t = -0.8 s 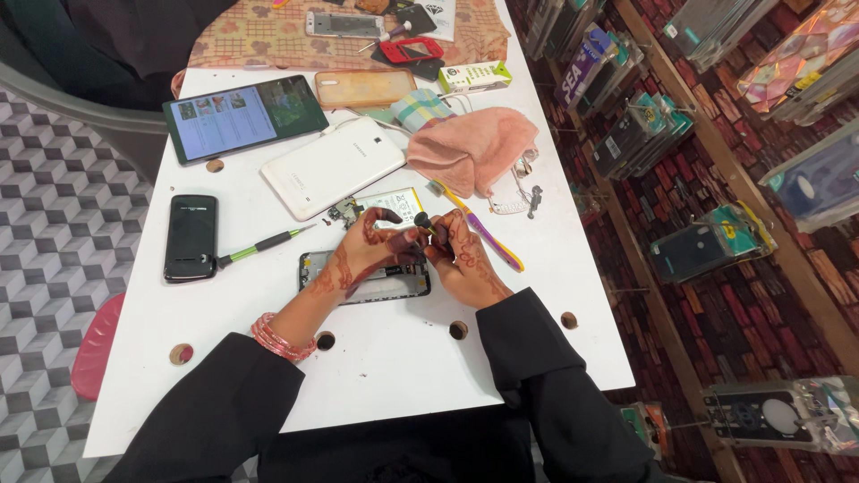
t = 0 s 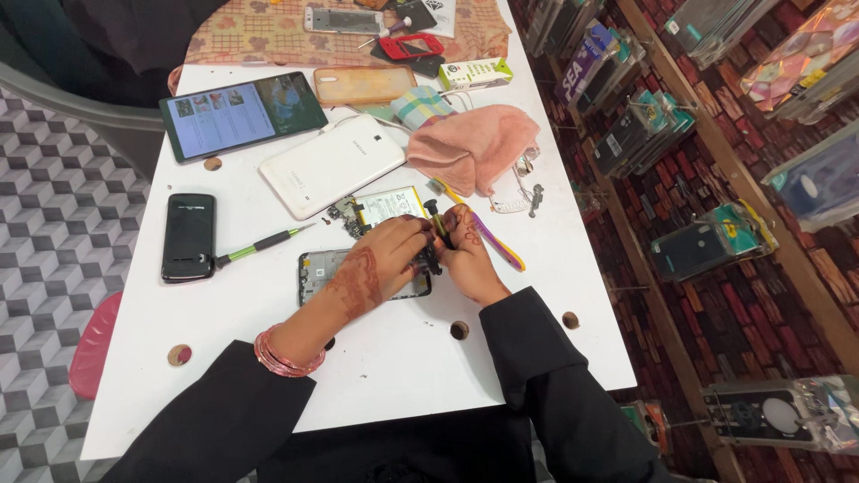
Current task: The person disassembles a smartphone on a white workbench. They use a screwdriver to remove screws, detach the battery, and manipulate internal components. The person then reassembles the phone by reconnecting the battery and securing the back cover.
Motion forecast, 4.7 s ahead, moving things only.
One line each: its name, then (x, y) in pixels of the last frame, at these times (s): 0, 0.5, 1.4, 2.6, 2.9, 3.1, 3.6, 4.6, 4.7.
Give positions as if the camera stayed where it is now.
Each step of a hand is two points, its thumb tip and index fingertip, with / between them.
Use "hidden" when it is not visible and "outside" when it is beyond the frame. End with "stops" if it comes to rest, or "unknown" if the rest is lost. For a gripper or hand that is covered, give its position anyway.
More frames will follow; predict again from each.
green and black precision screwdriver with round cap: (439, 225) (433, 233) (438, 222) (429, 245) (439, 239) (440, 238) (443, 234) stops
black plastic phone speaker module: (431, 258) (434, 264) (407, 230) (411, 226) (418, 226) stops
left hand: (414, 270)/(428, 238) (410, 268)/(422, 246) (410, 248)/(406, 236) (407, 244)/(413, 242) (390, 239)/(406, 211) (403, 256)/(417, 209) (411, 259)/(412, 203) (394, 240)/(405, 195) (386, 251)/(420, 208)
right hand: (439, 249)/(443, 226) (439, 257)/(433, 232) (426, 243)/(438, 219) (414, 251)/(425, 232) (430, 244)/(425, 228) (433, 244)/(425, 233) (432, 239)/(429, 234) stops

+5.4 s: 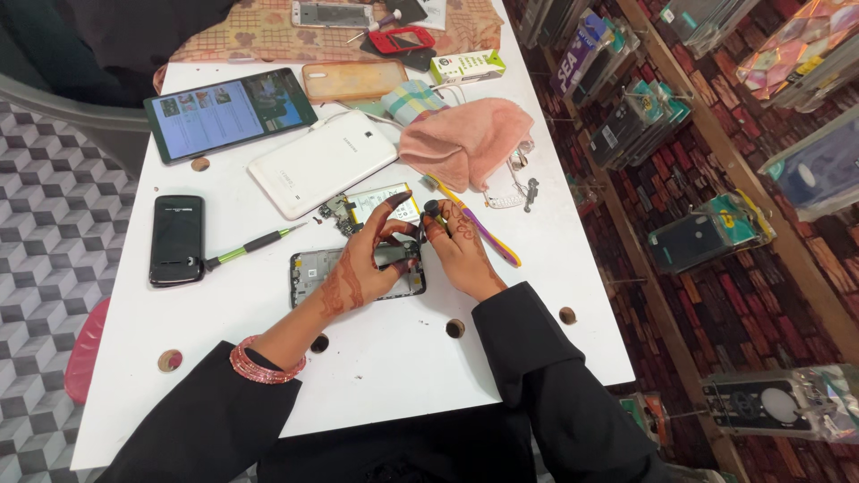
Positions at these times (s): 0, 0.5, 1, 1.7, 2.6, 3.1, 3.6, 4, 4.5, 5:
green and black precision screwdriver with round cap: (439, 220) (424, 232) (430, 226) (431, 221) (461, 198) (447, 214) (427, 232) (458, 202) (460, 215) (442, 231)
black plastic phone speaker module: (420, 229) (402, 220) (401, 231) (382, 218) (448, 226) (437, 246) (437, 246) (437, 246) (437, 246) hidden
small dark circuit board: hidden hidden hidden (410, 257) (410, 257) (410, 257) (411, 241) (456, 215) (452, 230) hidden
left hand: (412, 267)/(405, 193) (399, 239)/(376, 184) (409, 251)/(410, 228) (388, 233)/(376, 204) (420, 273)/(406, 227) (411, 279)/(411, 242) (409, 254)/(395, 228) (409, 274)/(398, 234) (397, 268)/(390, 233) (347, 238)/(335, 236)
right hand: (431, 223)/(426, 216) (418, 239)/(412, 237) (425, 232)/(420, 232) (430, 227)/(425, 219) (455, 202)/(456, 189) (432, 216)/(443, 202) (423, 253)/(423, 195) (451, 215)/(452, 191) (472, 221)/(459, 210) (432, 242)/(429, 224)

